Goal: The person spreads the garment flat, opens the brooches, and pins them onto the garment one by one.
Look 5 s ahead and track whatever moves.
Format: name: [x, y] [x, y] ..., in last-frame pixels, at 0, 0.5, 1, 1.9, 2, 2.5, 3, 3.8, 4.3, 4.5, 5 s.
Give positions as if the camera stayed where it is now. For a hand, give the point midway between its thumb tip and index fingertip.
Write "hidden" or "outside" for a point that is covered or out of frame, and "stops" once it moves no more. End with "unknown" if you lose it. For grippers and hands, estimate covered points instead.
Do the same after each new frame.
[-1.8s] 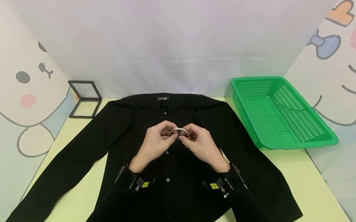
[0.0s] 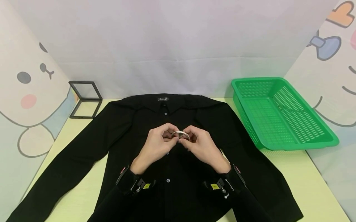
round cream pin brooch: [181, 135] [180, 134] [179, 134] [156, 137] [151, 135] [131, 121] [133, 114] [140, 117] [141, 118] [141, 118] [144, 118]
left hand: [181, 135] [180, 134] [180, 135] [160, 137] [155, 135] [136, 123] [138, 115] [144, 117] [145, 119] stops
right hand: [182, 139] [182, 138] [182, 137] [177, 135] [176, 133] [166, 119] [161, 113] [151, 123] [151, 122] stops

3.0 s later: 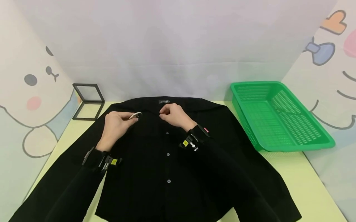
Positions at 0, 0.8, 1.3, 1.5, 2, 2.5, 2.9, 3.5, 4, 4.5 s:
round cream pin brooch: [136, 116] [142, 118] [143, 120] [143, 120] [145, 120] [148, 119] stops
left hand: [140, 117] [146, 119] [147, 120] [147, 121] [149, 121] [150, 121] stops
right hand: [162, 115] [152, 124] [152, 123] [153, 123] [153, 121] [154, 122] [156, 121] [158, 121] [154, 123] [154, 123]

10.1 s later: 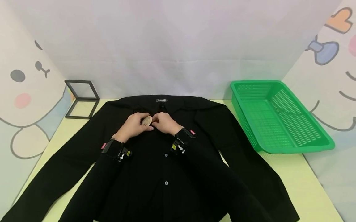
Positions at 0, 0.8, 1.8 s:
right hand: [154, 123] [181, 129] unknown

